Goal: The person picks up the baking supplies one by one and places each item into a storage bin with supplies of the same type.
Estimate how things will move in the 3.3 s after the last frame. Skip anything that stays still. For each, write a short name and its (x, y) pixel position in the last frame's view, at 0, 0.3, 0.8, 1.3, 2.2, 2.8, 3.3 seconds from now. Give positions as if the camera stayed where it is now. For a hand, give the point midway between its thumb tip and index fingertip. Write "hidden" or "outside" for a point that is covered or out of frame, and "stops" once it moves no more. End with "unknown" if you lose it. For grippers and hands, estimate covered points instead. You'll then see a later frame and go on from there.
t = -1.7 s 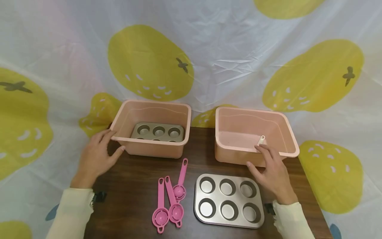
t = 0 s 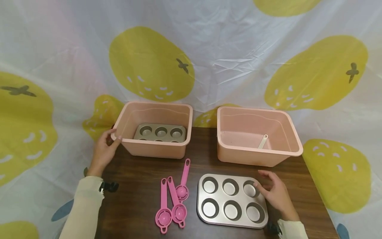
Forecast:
six-cup metal muffin tin: (232, 200) (232, 200) (232, 200) (232, 199) (231, 199) (226, 195) (220, 188)
right hand: (255, 174) (255, 178) (252, 183) (251, 183) (251, 181) (248, 180) (245, 173)

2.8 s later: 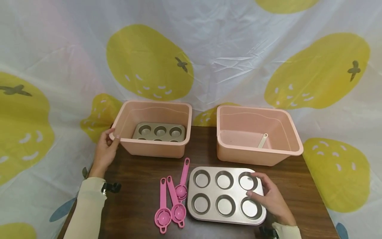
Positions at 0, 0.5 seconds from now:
six-cup metal muffin tin: (226, 195) (220, 188)

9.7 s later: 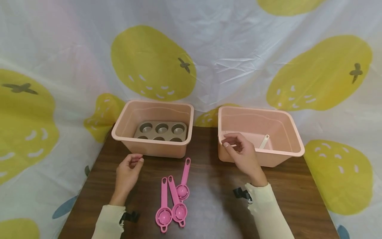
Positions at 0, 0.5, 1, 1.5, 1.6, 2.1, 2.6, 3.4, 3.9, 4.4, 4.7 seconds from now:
pink plastic egg separator: (184, 184) (184, 184) (184, 184) (184, 184) (184, 184) (184, 184) (185, 183) (186, 181) (183, 177) (188, 176) (190, 175)
left hand: (147, 155) (168, 161) (183, 173) (186, 181) (186, 181) (187, 185) (190, 186) (190, 182) (188, 181) (190, 179) (191, 177)
right hand: (224, 140) (245, 140) (268, 139) (285, 140) (287, 140) (292, 142) stops

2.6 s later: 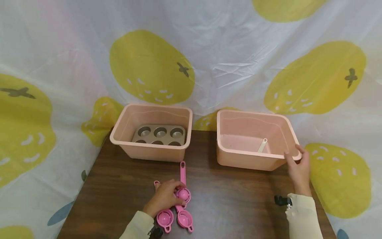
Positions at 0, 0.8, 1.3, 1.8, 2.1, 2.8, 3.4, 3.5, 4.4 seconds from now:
pink plastic egg separator: (183, 187) (185, 185) (181, 181) (186, 181) (188, 179) (193, 172) (199, 164) (199, 162) (216, 136)
left hand: (189, 190) (188, 187) (186, 186) (188, 183) (190, 182) (193, 176) (198, 169) (199, 167) (215, 143)

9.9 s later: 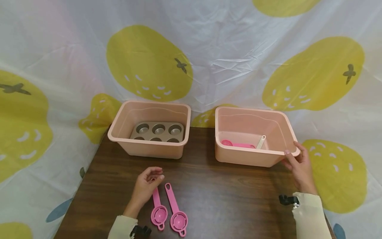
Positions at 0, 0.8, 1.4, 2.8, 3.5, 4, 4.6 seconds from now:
pink plastic egg separator: (158, 205) (157, 206) (162, 204) (158, 200) (164, 196) (169, 191) (178, 184)
left hand: (166, 170) (160, 182) (161, 185) (164, 181) (169, 178) (173, 173) (181, 168)

